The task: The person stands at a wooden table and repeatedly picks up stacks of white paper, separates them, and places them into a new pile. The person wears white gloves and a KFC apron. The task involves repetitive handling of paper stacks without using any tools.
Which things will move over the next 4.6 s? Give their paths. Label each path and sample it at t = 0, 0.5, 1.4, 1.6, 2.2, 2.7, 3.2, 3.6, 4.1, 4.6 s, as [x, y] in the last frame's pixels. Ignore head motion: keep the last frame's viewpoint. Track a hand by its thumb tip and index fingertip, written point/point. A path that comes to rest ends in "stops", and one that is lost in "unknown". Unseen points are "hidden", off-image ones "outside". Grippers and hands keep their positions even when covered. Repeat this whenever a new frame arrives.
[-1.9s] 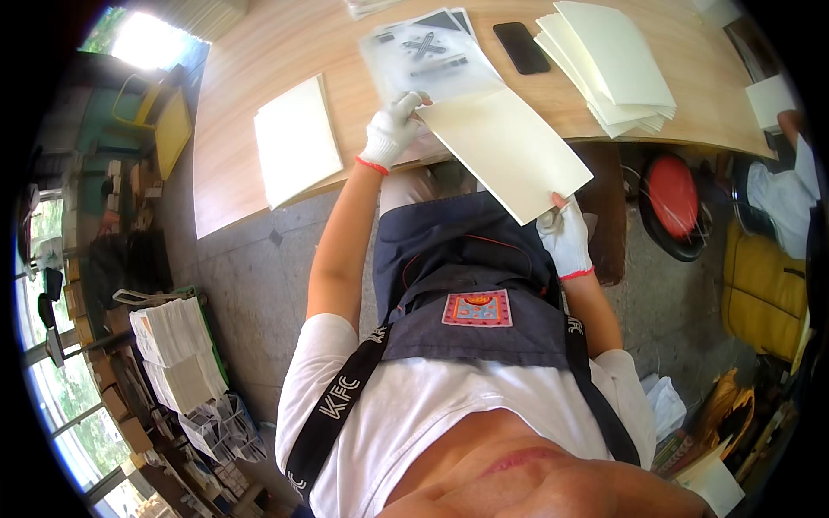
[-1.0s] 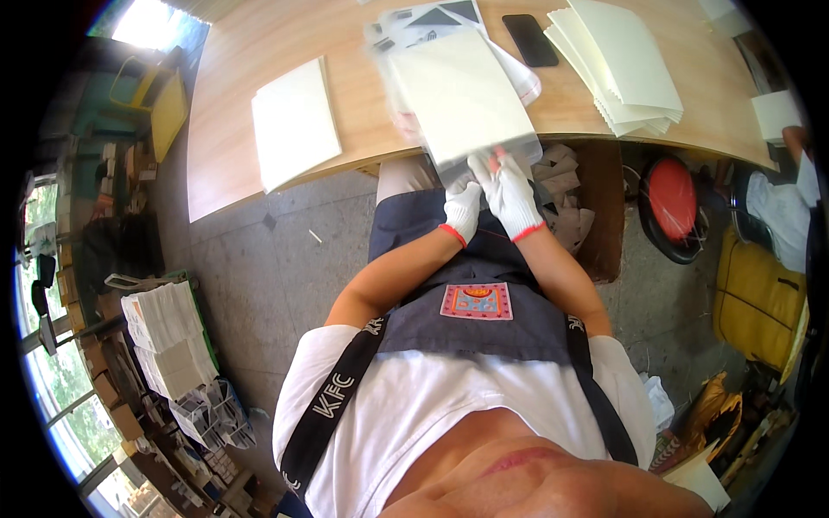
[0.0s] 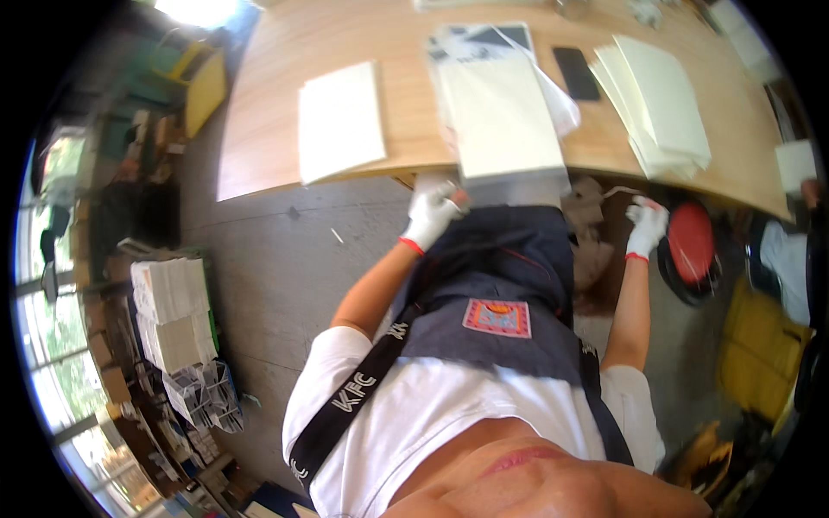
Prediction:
cream paper stack: [500, 117] [498, 116] [338, 96] [339, 117] [349, 120] stops
cream paper stack: [663, 97] [663, 97] [663, 97] [663, 97] [663, 97] [661, 96] [646, 132] [537, 190] [539, 195] [544, 161]
clear printed plastic bag: [500, 120] [498, 119] [338, 96] [339, 117] [349, 120] stops
clear printed plastic bag: hidden hidden [501, 92] [501, 92] [501, 92] [500, 90] [483, 86] [483, 82] [482, 80] [486, 75]
left hand: [457, 194]/[457, 196] [463, 186]/[457, 188] [300, 166]/[298, 156] [310, 162]/[300, 160] [312, 167]/[291, 159] [509, 162]/[510, 137] [463, 127]/[467, 114] [458, 128]/[468, 114] [458, 125]/[467, 112] [452, 109]/[471, 102]
right hand: [634, 204]/[634, 206] [552, 180]/[553, 168] [400, 137]/[405, 136] [384, 149]/[391, 141] [531, 144]/[523, 132] [668, 140]/[660, 142] [670, 190]/[671, 177] [597, 214]/[584, 200] [600, 217]/[587, 205] [582, 212]/[577, 202]

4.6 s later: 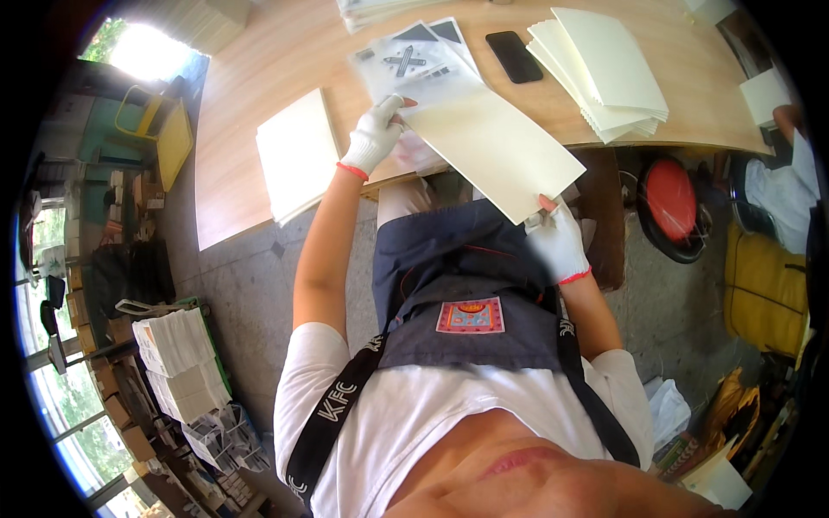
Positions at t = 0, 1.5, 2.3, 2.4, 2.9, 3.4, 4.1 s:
cream paper stack: [495, 152] [441, 121] [437, 124] [436, 132] [397, 135] [302, 150] [300, 156]
clear printed plastic bag: [421, 80] [442, 124] [437, 126] [436, 132] [397, 135] [302, 150] [300, 156]
left hand: [394, 121]/[410, 110] [423, 201]/[430, 202] [417, 197]/[410, 201] [409, 193]/[398, 198] [361, 195]/[364, 197] [281, 211]/[276, 199] [431, 142]/[428, 128]
right hand: [542, 194]/[536, 184] [436, 206]/[438, 195] [504, 176]/[506, 163] [498, 171]/[507, 168] [472, 175]/[471, 177] [358, 166]/[363, 168] [621, 99]/[610, 99]

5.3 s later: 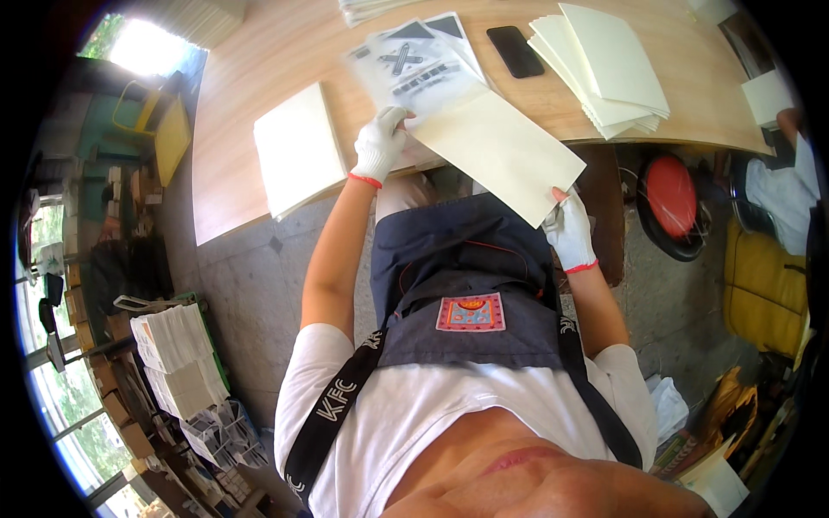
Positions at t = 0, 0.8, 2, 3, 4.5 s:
cream paper stack: [499, 154] [477, 158] [422, 117] [416, 136] [299, 150]
clear printed plastic bag: [421, 80] [416, 89] [423, 121] [417, 136] [299, 150]
left hand: [399, 128]/[406, 122] [475, 150]/[475, 135] [407, 198]/[413, 203] [376, 189]/[374, 177] [424, 137]/[422, 120]
right hand: [555, 186]/[551, 173] [516, 205]/[508, 191] [537, 153]/[535, 151] [481, 164]/[480, 169] [629, 100]/[621, 100]

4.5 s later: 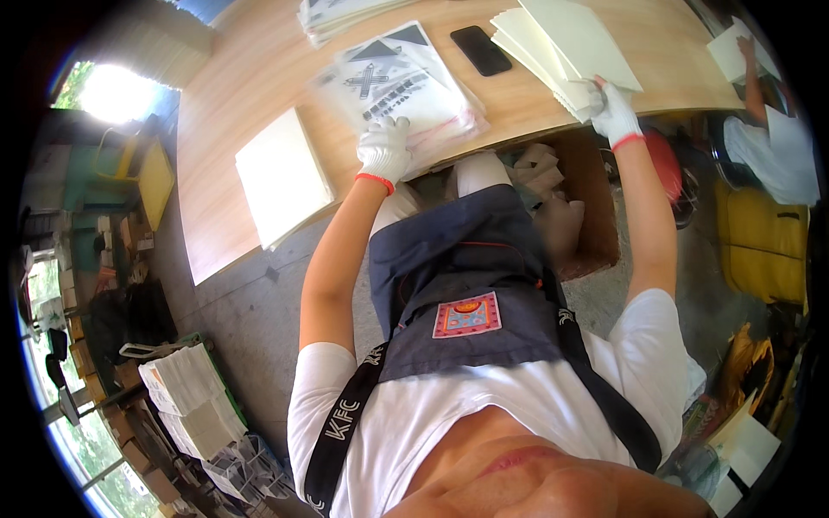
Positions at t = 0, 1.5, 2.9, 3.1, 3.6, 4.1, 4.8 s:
cream paper stack: [580, 43] [452, 156] [394, 132] [400, 132] [393, 142] [353, 149] [281, 178]
clear printed plastic bag: [387, 100] [377, 100] [395, 135] [401, 136] [393, 142] [354, 149] [281, 178]
left hand: [404, 148]/[399, 131] [399, 149]/[384, 139] [395, 212]/[401, 216] [386, 219]/[381, 211] [383, 210]/[379, 214] [326, 209]/[322, 198] [264, 239]/[246, 235]
right hand: [599, 80]/[591, 81] [502, 209]/[489, 195] [502, 147]/[499, 145] [577, 202]/[572, 195] [460, 166]/[472, 163] [432, 173]/[437, 179] [469, 117]/[462, 111]

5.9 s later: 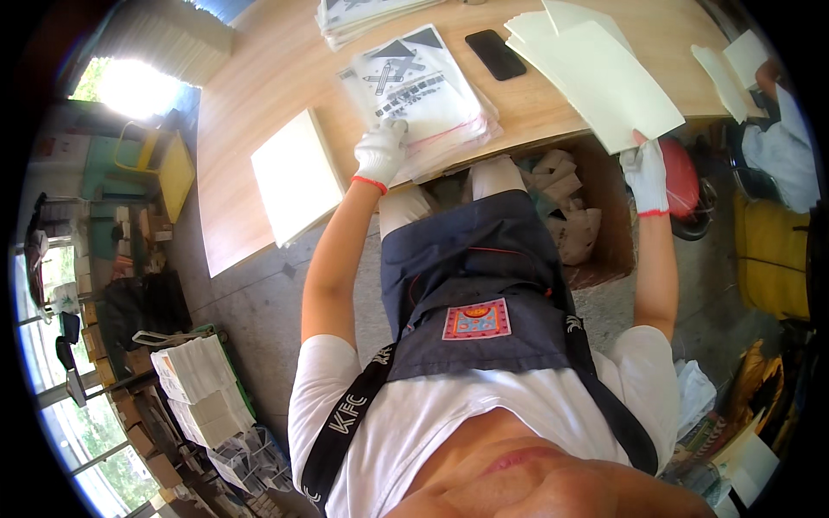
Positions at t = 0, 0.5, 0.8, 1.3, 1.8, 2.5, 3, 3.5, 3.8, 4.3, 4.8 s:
cream paper stack: [609, 85] [488, 166] [476, 165] [470, 167] [462, 168] [428, 128] [419, 126] [422, 136] [415, 133] [411, 149] [290, 176]
clear printed plastic bag: [411, 101] [404, 97] [393, 95] [391, 102] [387, 110] [425, 131] [415, 131] [419, 140] [414, 136] [409, 150] [289, 177]
left hand: [395, 145]/[402, 132] [383, 152]/[391, 140] [376, 149]/[390, 130] [375, 154]/[383, 133] [402, 158]/[370, 148] [463, 203]/[467, 196] [418, 205]/[425, 207] [399, 217]/[393, 213] [410, 208]/[410, 206] [381, 202]/[387, 199] [273, 234]/[268, 227]
right hand: [633, 133]/[631, 125] [539, 196]/[532, 189] [528, 203]/[519, 197] [520, 206]/[508, 199] [510, 215]/[497, 209] [474, 176]/[465, 166] [433, 208]/[434, 197] [591, 213]/[590, 212] [503, 171]/[499, 159] [485, 165]/[489, 176] [336, 189]/[352, 195]

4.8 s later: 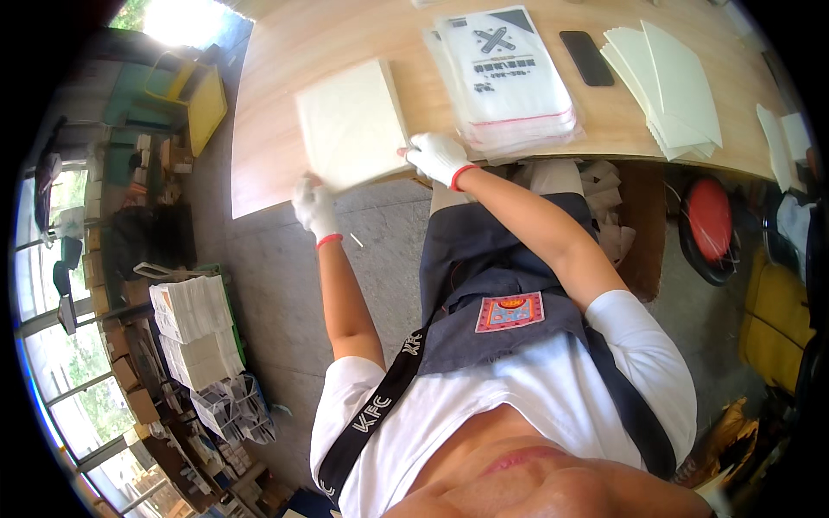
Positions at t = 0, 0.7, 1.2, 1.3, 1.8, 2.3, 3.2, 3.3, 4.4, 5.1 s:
cream paper stack: [683, 80] [683, 80] [690, 84] [696, 77] [567, 183] [576, 162] [513, 107] [508, 108] [503, 117] [469, 120]
clear printed plastic bag: [506, 73] [506, 73] [506, 73] [506, 73] [509, 68] [511, 62] [512, 110] [507, 110] [504, 119] [469, 120]
left hand: [314, 184]/[309, 174] [357, 172]/[358, 162] [477, 144]/[481, 131] [489, 129]/[493, 116] [464, 105]/[472, 97] [474, 108]/[493, 100] [528, 187]/[535, 187] [515, 190]/[520, 186] [472, 188]/[469, 189] [423, 170]/[426, 168]
right hand: [399, 149]/[414, 160] [720, 149]/[711, 146] [706, 107]/[702, 109] [707, 105]/[705, 101] [625, 199]/[614, 189] [623, 200]/[618, 191] [568, 163]/[552, 152] [550, 169]/[534, 163] [578, 182]/[575, 166] [536, 163]/[532, 162]

